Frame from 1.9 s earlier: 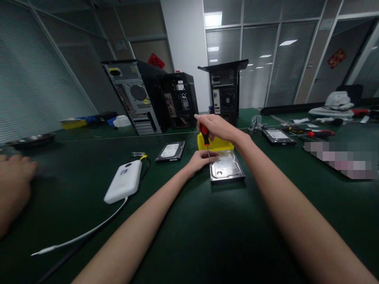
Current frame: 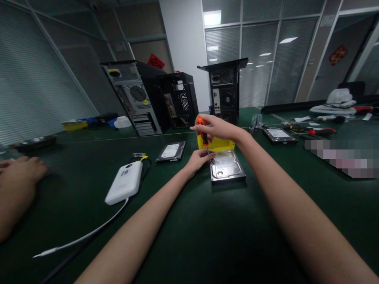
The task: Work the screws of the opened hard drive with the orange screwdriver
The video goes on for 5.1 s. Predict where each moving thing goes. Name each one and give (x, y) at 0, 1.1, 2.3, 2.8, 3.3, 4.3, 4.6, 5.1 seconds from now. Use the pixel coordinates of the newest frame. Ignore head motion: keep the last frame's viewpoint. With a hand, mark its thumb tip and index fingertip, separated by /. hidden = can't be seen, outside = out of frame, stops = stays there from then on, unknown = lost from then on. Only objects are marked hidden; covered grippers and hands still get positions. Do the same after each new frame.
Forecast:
orange and black screwdriver: (205, 139) (205, 138) (256, 152) (258, 171) (257, 165) (265, 162) stops
left hand: (217, 154)/(216, 155) (216, 155)/(217, 152) (215, 155)/(217, 151) (215, 155)/(217, 151) (242, 168)/(241, 168) (257, 182)/(261, 185) (246, 168)/(248, 169) (246, 174)/(250, 175)
right hand: (191, 130)/(199, 130) (192, 125)/(200, 127) (242, 132)/(242, 132) (233, 152)/(232, 153) (244, 145)/(243, 146) (254, 141)/(249, 143) (253, 142)/(248, 144) (252, 143)/(247, 145)

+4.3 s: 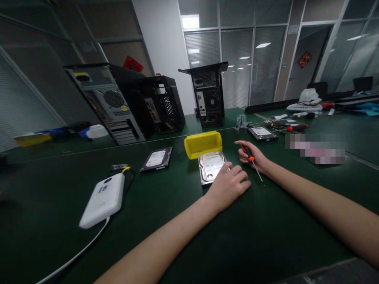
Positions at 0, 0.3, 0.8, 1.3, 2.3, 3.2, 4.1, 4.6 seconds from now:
orange and black screwdriver: (252, 161) (251, 162) (251, 162) (250, 162) (241, 145) (237, 148) stops
left hand: (247, 182)/(250, 184) (235, 169)/(237, 170) (236, 176)/(239, 176) (234, 185)/(239, 177) (237, 180)/(237, 177) stops
right hand: (240, 143)/(236, 144) (239, 143)/(235, 146) (238, 144)/(234, 147) (238, 143)/(233, 145) (239, 134)/(240, 118) (235, 137)/(235, 124) (233, 139)/(227, 122) (232, 137)/(232, 124)

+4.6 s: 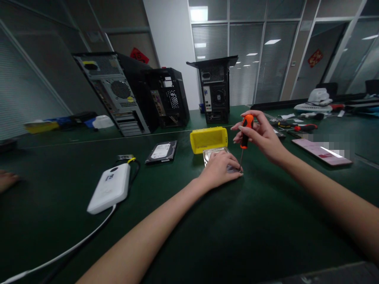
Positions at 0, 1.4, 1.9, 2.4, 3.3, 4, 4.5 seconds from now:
orange and black screwdriver: (245, 142) (240, 137) (239, 137) (238, 137) (238, 138) (239, 137) (236, 137)
right hand: (243, 130)/(243, 117) (238, 114)/(232, 110) (234, 121)/(234, 118) (237, 117)/(232, 117) (234, 118)/(235, 120) (236, 116)/(232, 121) (237, 115)/(228, 121)

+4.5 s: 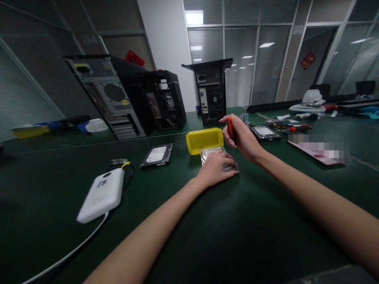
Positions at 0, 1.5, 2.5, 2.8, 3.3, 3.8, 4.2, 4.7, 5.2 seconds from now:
right hand: (232, 117)/(223, 124) (231, 123)/(234, 122) (236, 119)/(234, 124) (241, 117)/(230, 122) (230, 126)/(228, 128) (229, 124)/(222, 118) (227, 124)/(224, 123) (228, 125)/(228, 117) (230, 122)/(225, 123)

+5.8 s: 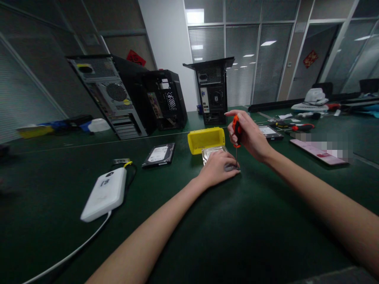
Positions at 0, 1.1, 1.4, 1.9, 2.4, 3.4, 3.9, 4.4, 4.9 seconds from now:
right hand: (239, 115)/(228, 117) (236, 121)/(234, 119) (236, 120)/(231, 116) (240, 118)/(234, 118) (238, 120)/(234, 115) (243, 118)/(229, 115) (240, 120)/(234, 117) (234, 125)/(235, 119) (236, 119)/(229, 119)

